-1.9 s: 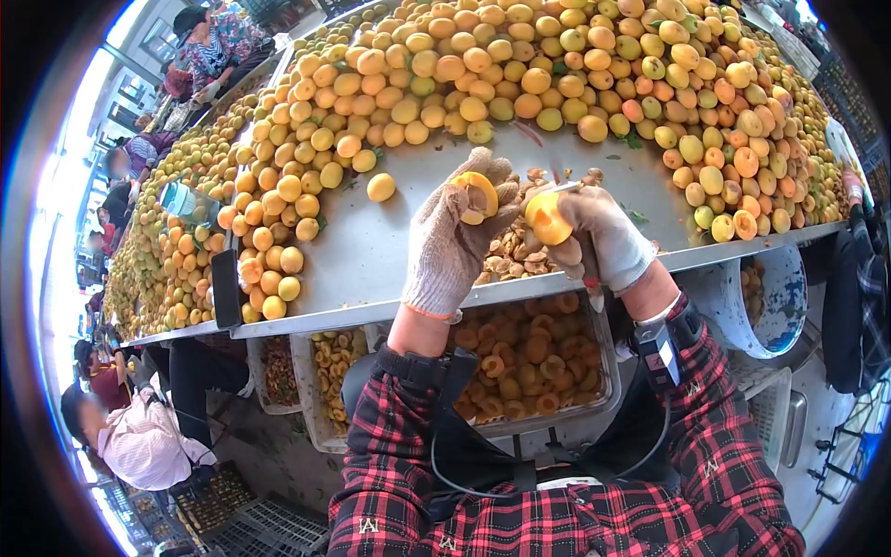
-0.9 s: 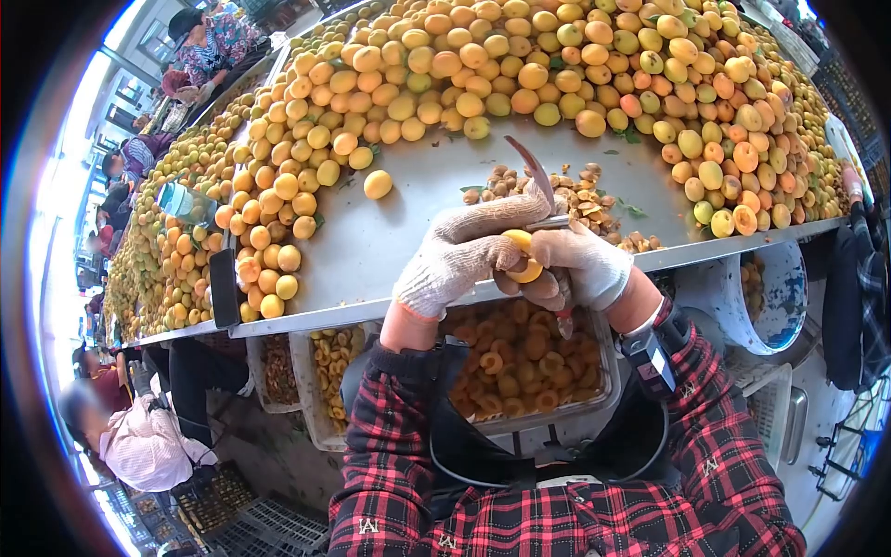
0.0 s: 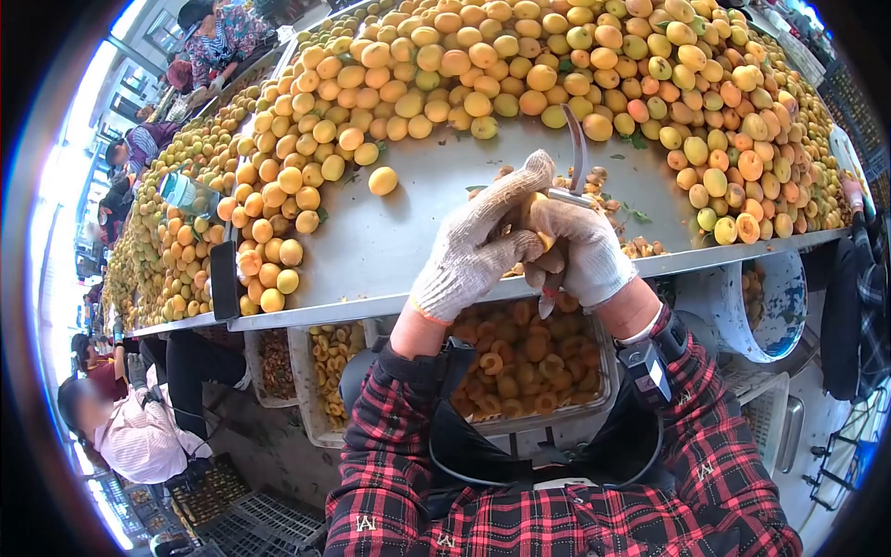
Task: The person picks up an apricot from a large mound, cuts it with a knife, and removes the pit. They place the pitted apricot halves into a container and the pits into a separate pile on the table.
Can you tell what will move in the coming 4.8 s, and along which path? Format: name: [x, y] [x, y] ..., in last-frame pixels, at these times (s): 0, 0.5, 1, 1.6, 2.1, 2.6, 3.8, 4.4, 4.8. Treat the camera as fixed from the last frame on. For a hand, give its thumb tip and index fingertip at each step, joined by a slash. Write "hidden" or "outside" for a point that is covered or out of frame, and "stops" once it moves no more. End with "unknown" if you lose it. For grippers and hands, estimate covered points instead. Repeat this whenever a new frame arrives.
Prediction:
curved knife: [574, 199] [562, 209] [606, 191] [550, 208] [549, 250] [566, 198] [526, 238] [528, 240] [519, 235]
apricot half: [537, 226] [529, 218] [564, 202] [530, 207] [541, 304] hidden hidden hidden hidden
yellow apricot: [383, 181] [383, 181] [383, 181] [383, 181] [383, 181] [408, 169] [496, 228] [499, 212] [483, 221]
left hand: [534, 248]/[533, 181] [509, 188]/[522, 176] [494, 195]/[505, 189] [523, 216]/[528, 200] [457, 196]/[448, 168] [408, 175]/[407, 155] [479, 238]/[500, 198] [510, 233]/[500, 187] [507, 236]/[496, 194]
right hand: [538, 204]/[530, 226] [538, 190]/[520, 216] [580, 185]/[547, 183] [516, 222]/[511, 192] [539, 281]/[520, 269] [557, 201]/[540, 205] [511, 266]/[506, 256] [507, 255]/[518, 241] [505, 249]/[506, 225]

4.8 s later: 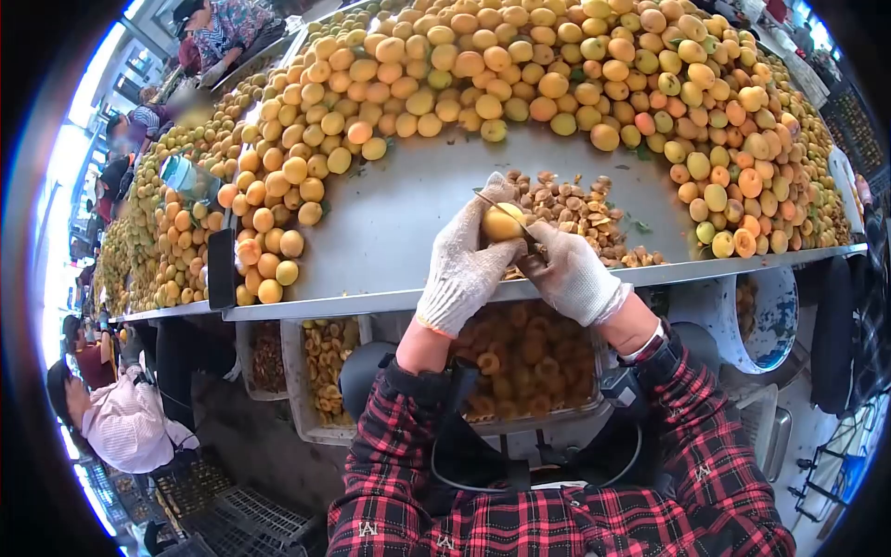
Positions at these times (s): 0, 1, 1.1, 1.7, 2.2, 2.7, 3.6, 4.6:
curved knife: [529, 238] [522, 246] [527, 249] [555, 219] [582, 216] [563, 228] [566, 219] [576, 219]
yellow apricot: [503, 223] [507, 223] [509, 222] [531, 244] [525, 227] [531, 245] [524, 206] [555, 249]
left hand: [518, 239]/[509, 197] [519, 239]/[511, 199] [520, 243]/[516, 189] [545, 261]/[536, 193] [516, 240]/[486, 168] [520, 259]/[526, 187] [504, 228]/[489, 170] [546, 271]/[563, 200]
right hand: [515, 252]/[517, 228] [504, 264]/[506, 280] [509, 265]/[505, 285] [534, 221]/[530, 233] [577, 214]/[552, 227] [551, 212]/[533, 245] [541, 219]/[528, 219] [541, 236]/[533, 245]

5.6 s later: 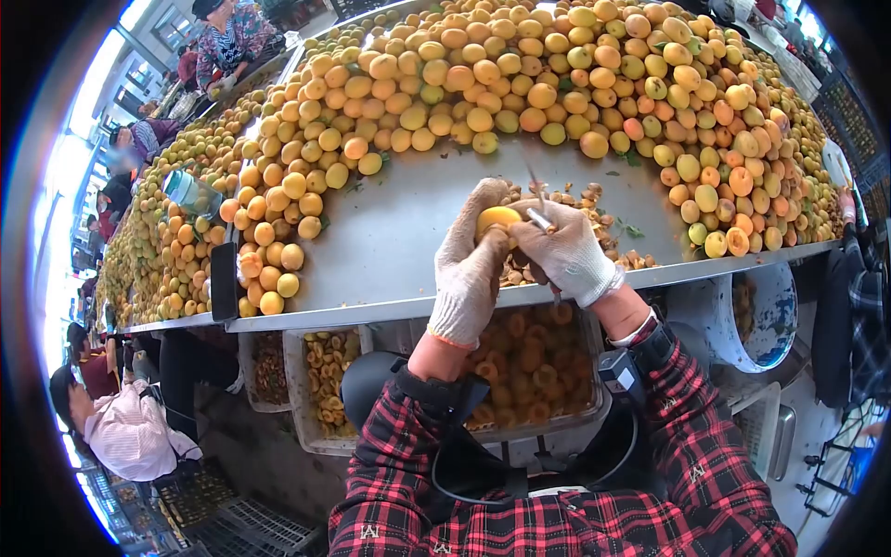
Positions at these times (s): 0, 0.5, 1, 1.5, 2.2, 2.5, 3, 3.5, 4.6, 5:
curved knife: [543, 220] [625, 173] [606, 191] [606, 191] [601, 186] [523, 238] [559, 218] [590, 201] [598, 187] [603, 182]
yellow apricot: [498, 224] [522, 258] [539, 277] [550, 294] [511, 250] [490, 236] hidden hidden hidden hidden
left hand: [511, 236]/[497, 189] [507, 232]/[519, 217] [521, 230]/[527, 216] [557, 258]/[557, 245] [493, 216]/[503, 205] [496, 223]/[497, 206] [522, 256]/[531, 236] [550, 250]/[552, 234] [490, 143]/[496, 92] [487, 148]/[481, 125]
right hand: [512, 227]/[506, 217] [610, 140]/[576, 141] [553, 177]/[544, 171] [585, 175]/[547, 190] [568, 178]/[553, 180] [516, 250]/[512, 224] [567, 216]/[567, 200] [590, 232]/[596, 230] [598, 213]/[607, 202] [604, 209]/[612, 202]

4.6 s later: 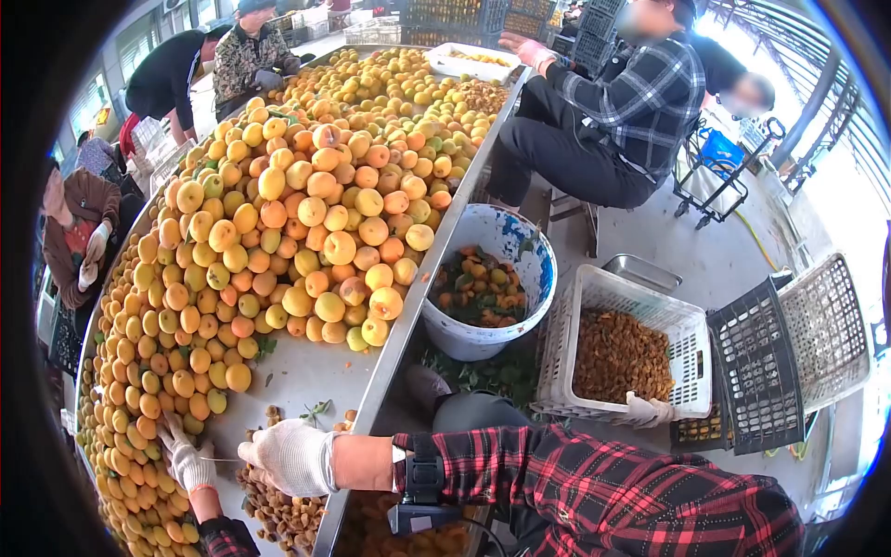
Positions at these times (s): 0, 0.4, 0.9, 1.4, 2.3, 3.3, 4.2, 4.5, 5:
curved knife: [248, 461] [244, 456] [246, 456] [238, 473] [244, 531] [261, 529] [263, 538] stops
left hand: [204, 451]/[166, 415] [206, 462]/[188, 447] [239, 507]/[214, 489] [232, 538]/[210, 516] [244, 556]/[221, 528] [246, 548]/[224, 527] outside/[221, 528] [247, 547]/[233, 521] outside/[235, 522]
right hand: [268, 476]/[264, 456] [266, 471]/[266, 453] [265, 476]/[266, 456] [250, 491]/[247, 477] [236, 523]/[249, 538] [268, 544]/[261, 535] [283, 551]/[270, 532] stops

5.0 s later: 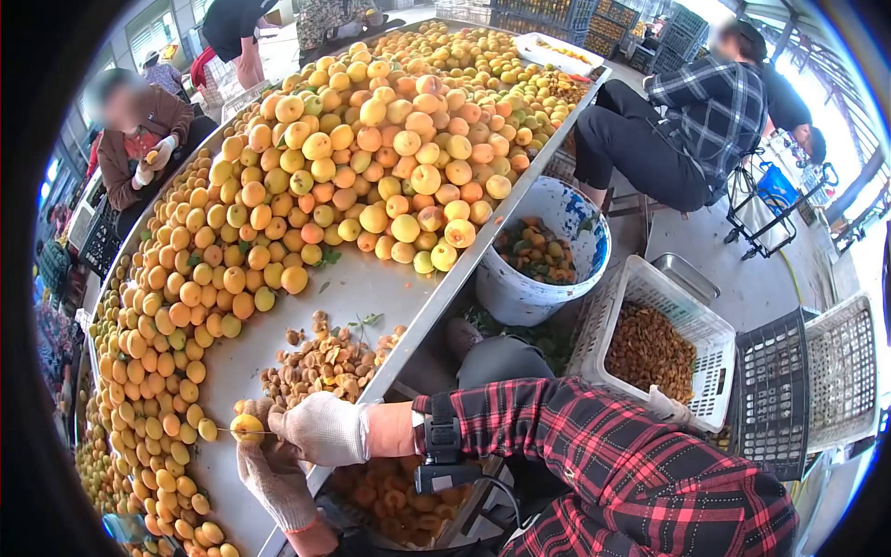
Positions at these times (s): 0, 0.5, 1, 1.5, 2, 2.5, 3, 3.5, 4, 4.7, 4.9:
curved knife: [271, 432] [272, 438] [271, 423] [280, 397] [271, 405] [263, 412] [277, 397] [298, 423] [287, 397] [264, 418] [268, 373]
golden apricot: [248, 430] [247, 434] [220, 443] [280, 433] [276, 438] [253, 442] [279, 433] [299, 460] hidden hidden hidden
left hand: [243, 443]/[252, 407] [245, 432]/[241, 409] [213, 446]/[204, 420] [293, 437]/[249, 405] [292, 451]/[262, 410] [230, 453]/[231, 419] [282, 433]/[262, 414] [284, 476]/[283, 452] [280, 437]/[254, 418] [299, 435]/[267, 411] [258, 433]/[243, 410]
right hand: [292, 452]/[289, 429] [282, 459]/[282, 441] [273, 444]/[282, 444] [269, 421]/[284, 422] [266, 431]/[275, 433] [255, 416]/[262, 437] [261, 413]/[276, 417] [299, 451]/[309, 443] [283, 414]/[301, 418] [274, 429]/[257, 422] [264, 397]/[263, 393]

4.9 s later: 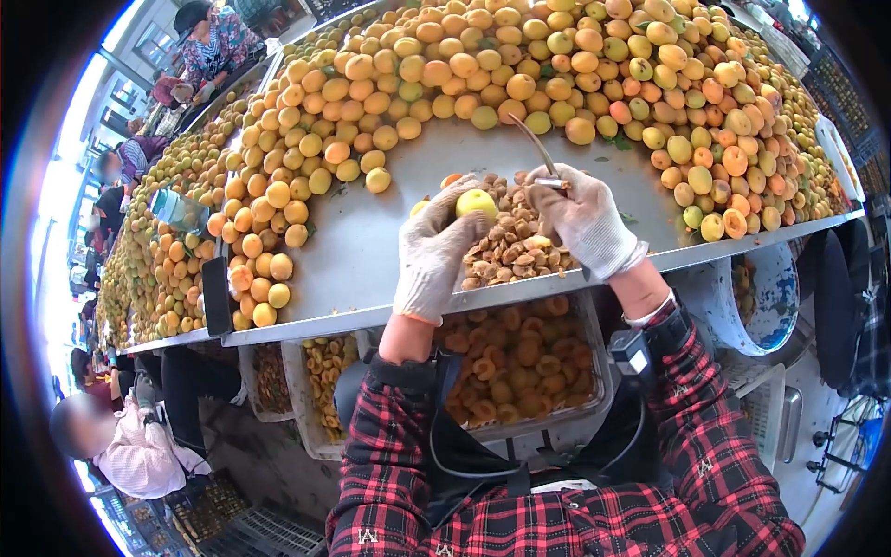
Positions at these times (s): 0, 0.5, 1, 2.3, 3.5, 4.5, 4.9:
curved knife: [555, 178] [523, 231] [522, 233] [511, 243] [528, 232] [512, 241] [539, 211]
yellow-green apricot: [476, 209] [480, 217] [488, 214] [475, 223] [417, 210] [481, 224] [489, 250]
left hand: [482, 217]/[474, 187] [482, 226]/[483, 187] [489, 222]/[494, 192] [489, 236]/[497, 195] [462, 216]/[430, 166] [449, 203]/[480, 190] [469, 213]/[491, 203]
right hand: [529, 193]/[526, 190] [502, 249]/[501, 246] [501, 257]/[501, 237] [490, 261]/[496, 246] [504, 257]/[499, 251] [494, 270]/[478, 219] [509, 220]/[502, 198]

